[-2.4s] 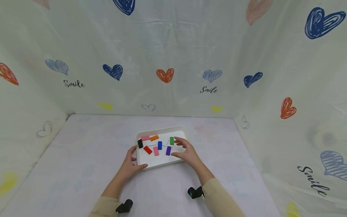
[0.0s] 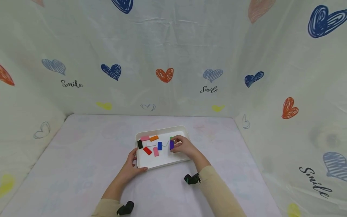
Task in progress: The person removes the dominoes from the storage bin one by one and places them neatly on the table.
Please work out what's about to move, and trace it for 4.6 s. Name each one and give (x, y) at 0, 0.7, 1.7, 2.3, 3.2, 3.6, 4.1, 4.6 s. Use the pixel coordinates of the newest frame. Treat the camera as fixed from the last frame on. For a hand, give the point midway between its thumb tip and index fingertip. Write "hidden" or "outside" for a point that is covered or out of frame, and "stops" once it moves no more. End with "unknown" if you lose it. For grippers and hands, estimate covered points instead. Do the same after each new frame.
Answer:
purple domino: (172, 145) (187, 135) (200, 142) (199, 145) stops
right hand: (169, 147) (185, 138) (198, 144) (197, 147) (197, 147) (199, 142) (189, 138) (175, 139)

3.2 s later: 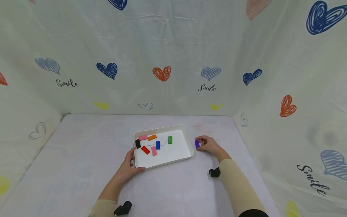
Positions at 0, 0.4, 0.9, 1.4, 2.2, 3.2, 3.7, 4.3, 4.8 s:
right hand: (195, 146) (197, 141) (187, 137) (173, 139) (169, 140) (168, 141) stops

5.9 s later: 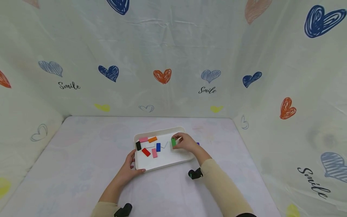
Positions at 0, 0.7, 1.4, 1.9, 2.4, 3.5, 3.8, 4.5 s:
green domino: (173, 142) (191, 139) (201, 144) stops
right hand: (170, 144) (189, 140) (199, 145) stops

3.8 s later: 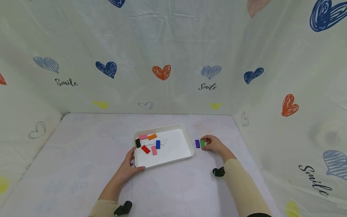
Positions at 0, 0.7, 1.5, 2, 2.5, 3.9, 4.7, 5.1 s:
white domino: (164, 142) (164, 142) (164, 142) (164, 142) (164, 142) (164, 142) (174, 142) (186, 139)
right hand: (200, 145) (201, 143) (176, 139) (164, 144) (161, 143) (161, 144) (172, 143) (183, 140)

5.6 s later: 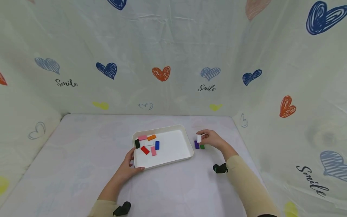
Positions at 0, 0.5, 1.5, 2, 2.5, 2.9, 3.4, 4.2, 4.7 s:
white domino: (199, 139) (206, 141) (207, 144) stops
right hand: (197, 140) (204, 143) (206, 145) (206, 145) (194, 136) (178, 139) (160, 145) (149, 152) (150, 153)

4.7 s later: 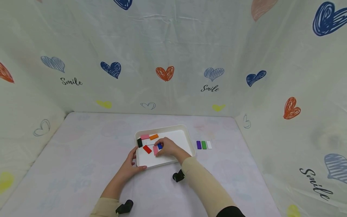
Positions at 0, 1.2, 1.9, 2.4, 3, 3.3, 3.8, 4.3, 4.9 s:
pink domino: (156, 150) (156, 152) (173, 143) (187, 138) (205, 138) (211, 140) (215, 143) stops
right hand: (152, 152) (153, 154) (170, 144) (185, 140) (203, 139) (210, 141) (214, 144) stops

